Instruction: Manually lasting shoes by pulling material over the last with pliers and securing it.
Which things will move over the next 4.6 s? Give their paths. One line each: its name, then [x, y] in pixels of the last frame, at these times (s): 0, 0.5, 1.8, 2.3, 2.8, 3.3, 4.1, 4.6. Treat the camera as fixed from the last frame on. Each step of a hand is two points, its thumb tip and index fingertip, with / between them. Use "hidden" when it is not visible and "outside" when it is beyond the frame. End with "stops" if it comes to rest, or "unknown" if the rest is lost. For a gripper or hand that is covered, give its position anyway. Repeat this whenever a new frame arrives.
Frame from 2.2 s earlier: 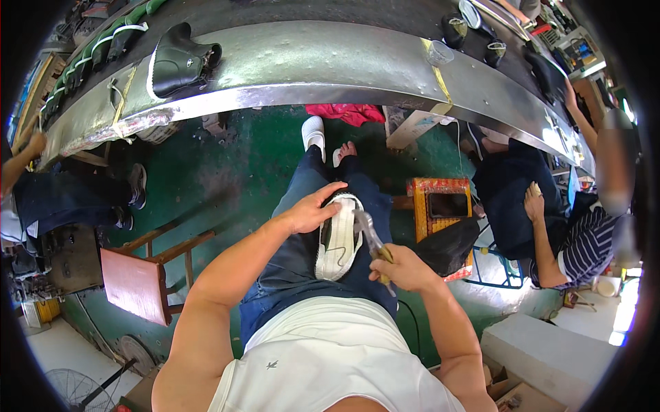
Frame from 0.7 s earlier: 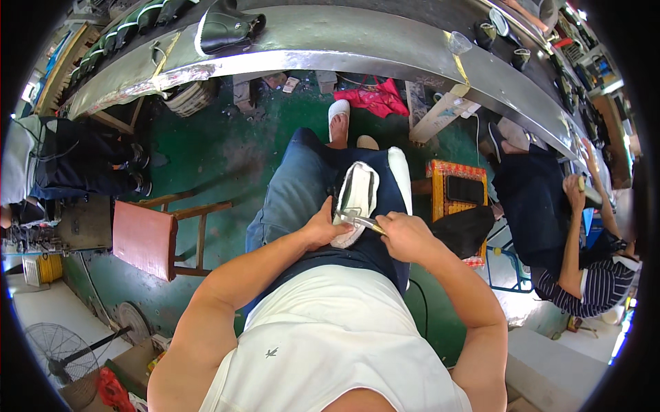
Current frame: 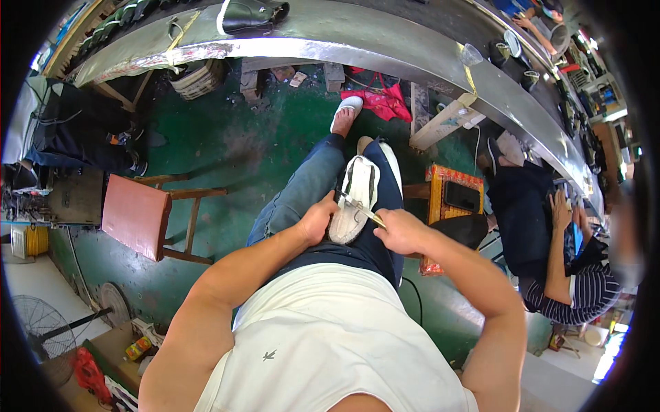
metal lasting pliers: [369, 214] [376, 224] [373, 207] [370, 216] [411, 221] [392, 221] [390, 193] [403, 191]
black ankle boot with white insole: [354, 200] [359, 196] [360, 200] [362, 199] [366, 182] [373, 204] [368, 190] [371, 188]
left hand: [342, 202]/[342, 192] [342, 187]/[338, 185] [348, 215]/[335, 186] [351, 233]/[338, 184] [385, 167]/[379, 130] [358, 190]/[358, 183] [364, 187]/[355, 164] [366, 189]/[375, 170]
right hand: [377, 232]/[381, 225] [386, 249]/[390, 236] [381, 215]/[387, 224] [377, 228]/[382, 237] [402, 244]/[399, 237] [401, 245]/[404, 223] [392, 210]/[395, 206] [401, 202]/[394, 213]

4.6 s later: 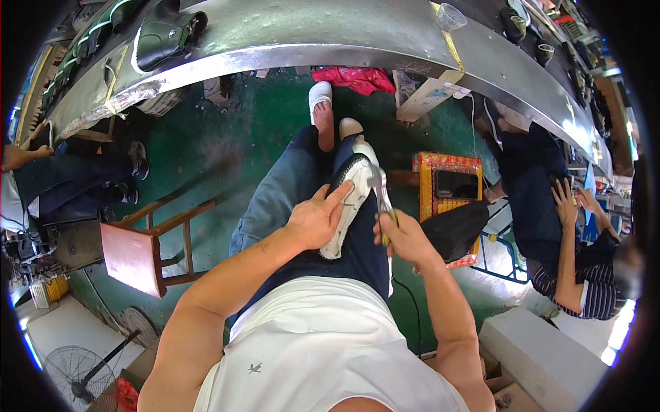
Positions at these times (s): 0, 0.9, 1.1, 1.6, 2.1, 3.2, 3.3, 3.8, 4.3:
metal lasting pliers: [383, 203] [362, 225] [369, 228] [383, 211] [391, 183] [383, 213] [382, 211] [389, 217] [387, 222]
black ankle boot with white insole: [345, 206] [345, 212] [344, 212] [323, 1] outside outside stops
black ankle boot with white insole: [166, 38] [166, 38] [166, 38] [166, 38] [166, 38] [183, 34] [174, 37] [337, 215] [326, 217]
left hand: [340, 207]/[348, 183] [337, 236]/[322, 187] [346, 214]/[337, 184] outside outside [206, 35]/[167, 39] [196, 39]/[175, 47] [322, 253]/[308, 205] [354, 190]/[354, 164]
right hand: [380, 219]/[375, 228] [366, 243]/[370, 241] [371, 241]/[368, 247] [390, 219]/[375, 229] [399, 188]/[383, 204] [391, 217]/[372, 229] [391, 221]/[372, 230] [395, 225]/[375, 231] [378, 242]/[375, 235]

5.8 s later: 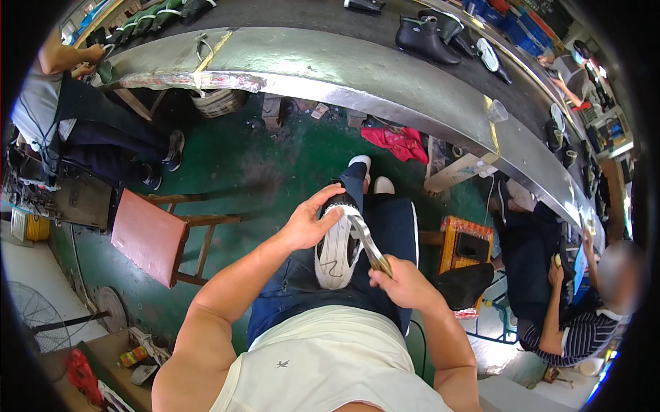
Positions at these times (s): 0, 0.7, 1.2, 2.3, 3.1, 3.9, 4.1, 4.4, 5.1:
metal lasting pliers: [370, 245] [366, 237] [414, 262] [389, 267] [402, 255] [392, 259] [401, 261] [426, 273] [412, 276]
black ankle boot with white insole: [337, 243] [338, 238] [376, 251] [376, 244] [381, 249] [379, 249] [383, 249] [398, 241] [390, 257]
left hand: [337, 212]/[342, 191] [320, 244]/[320, 222] [366, 261]/[378, 237] [358, 227]/[362, 230] [377, 248]/[381, 226] [371, 263]/[358, 236] [368, 281]/[364, 232] [398, 241]/[420, 191] [383, 239]/[381, 232]
right hand: [375, 273]/[378, 268] [348, 262]/[364, 251] [400, 279]/[399, 274] [388, 284]/[393, 273] [409, 277]/[411, 271] [399, 273]/[398, 282] [407, 273]/[397, 282] [424, 285]/[412, 288] [422, 296]/[423, 276]

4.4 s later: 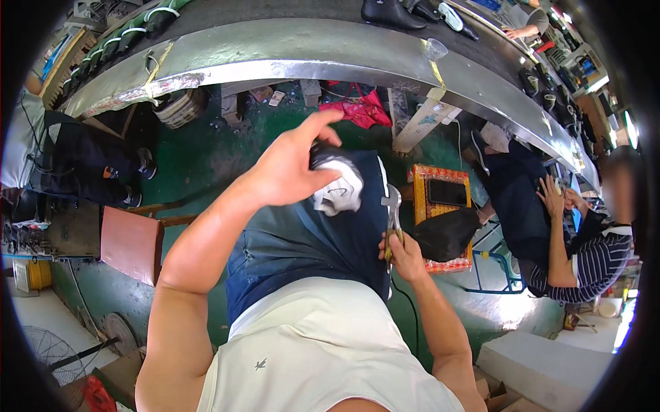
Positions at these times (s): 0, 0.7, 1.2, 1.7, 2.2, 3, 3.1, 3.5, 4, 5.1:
metal lasting pliers: [393, 221] [375, 225] [377, 216] [381, 220] [371, 211] [374, 194] [376, 200] [365, 230] [360, 230] [374, 229]
black ankle boot with white insole: [336, 181] [353, 213] [352, 204] [357, 197] [355, 197] [354, 203] [352, 204] [351, 206] [350, 206] [358, 208]
left hand: [332, 179]/[341, 124] [338, 195]/[338, 190] [344, 211]/[338, 185] [354, 214]/[350, 174] [349, 203]/[355, 174] [354, 205]/[336, 175] [356, 202]/[338, 172] [360, 204]/[349, 181] [358, 204]/[348, 181] [348, 231]/[337, 188]
right hand: [392, 234]/[383, 240] [390, 245]/[389, 224] [397, 223]/[395, 214] [394, 232]/[390, 215] [373, 226]/[374, 232] [381, 208]/[385, 219] [383, 215]/[386, 225] [377, 246]/[384, 241] [371, 246]/[380, 235] [377, 244]/[380, 247]

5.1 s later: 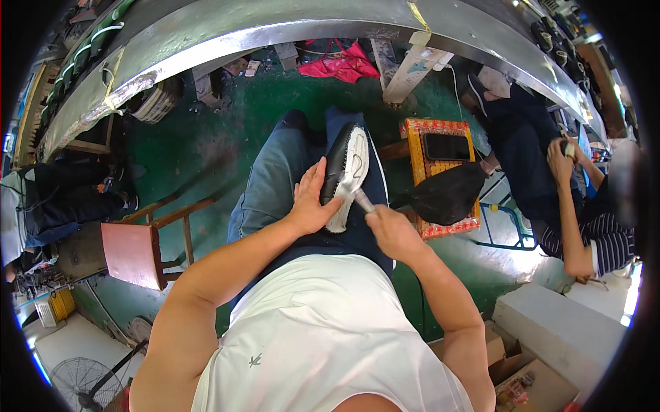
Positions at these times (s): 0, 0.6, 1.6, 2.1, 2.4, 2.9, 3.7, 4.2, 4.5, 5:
metal lasting pliers: [364, 201] [383, 202] [373, 196] [371, 187] [379, 180] [375, 147] [373, 141] [359, 177] [366, 180] [378, 189]
black ankle boot with white insole: [345, 177] [332, 169] outside outside outside outside stops
black ankle boot with white insole: hidden outside outside outside outside outside outside outside [291, 128] [319, 181]
left hand: [338, 203]/[319, 159] [337, 161]/[328, 147] [264, 15]/[231, 8] outside outside outside outside outside [284, 165]/[261, 134] [341, 155]/[331, 127]
right hand: [368, 217]/[374, 219] [391, 209]/[376, 218] [376, 200]/[371, 212] [377, 189]/[369, 205] [386, 180]/[377, 199] [383, 147]/[377, 166] [380, 136]/[375, 155] [367, 179]/[355, 199] [375, 184]/[359, 203] [370, 210]/[366, 204]

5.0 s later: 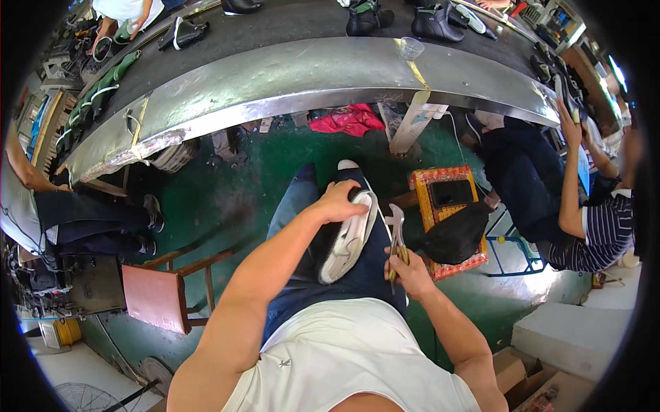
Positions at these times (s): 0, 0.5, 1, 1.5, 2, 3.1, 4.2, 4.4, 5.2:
metal lasting pliers: [397, 239] [345, 240] [341, 237] [348, 217] [352, 223] [367, 245] [366, 230] [374, 232] [368, 227]
black ankle boot with white insole: [345, 235] [312, 241] [306, 245] [315, 241] [325, 237] [358, 237] [353, 231] stops
left hand: [364, 211]/[353, 185] [308, 224]/[303, 193] [301, 227]/[298, 197] [310, 220]/[304, 191] [310, 251]/[295, 223] [350, 261]/[328, 232] [337, 227]/[330, 214] [347, 235]/[338, 214] [346, 251]/[326, 229]
right hand: [391, 258]/[387, 253] [351, 266]/[345, 257] [351, 256]/[351, 243] [351, 249]/[356, 244] [341, 246]/[351, 243] [387, 261]/[395, 251] [383, 248]/[383, 227] [389, 248]/[390, 237] [379, 241]/[384, 244]

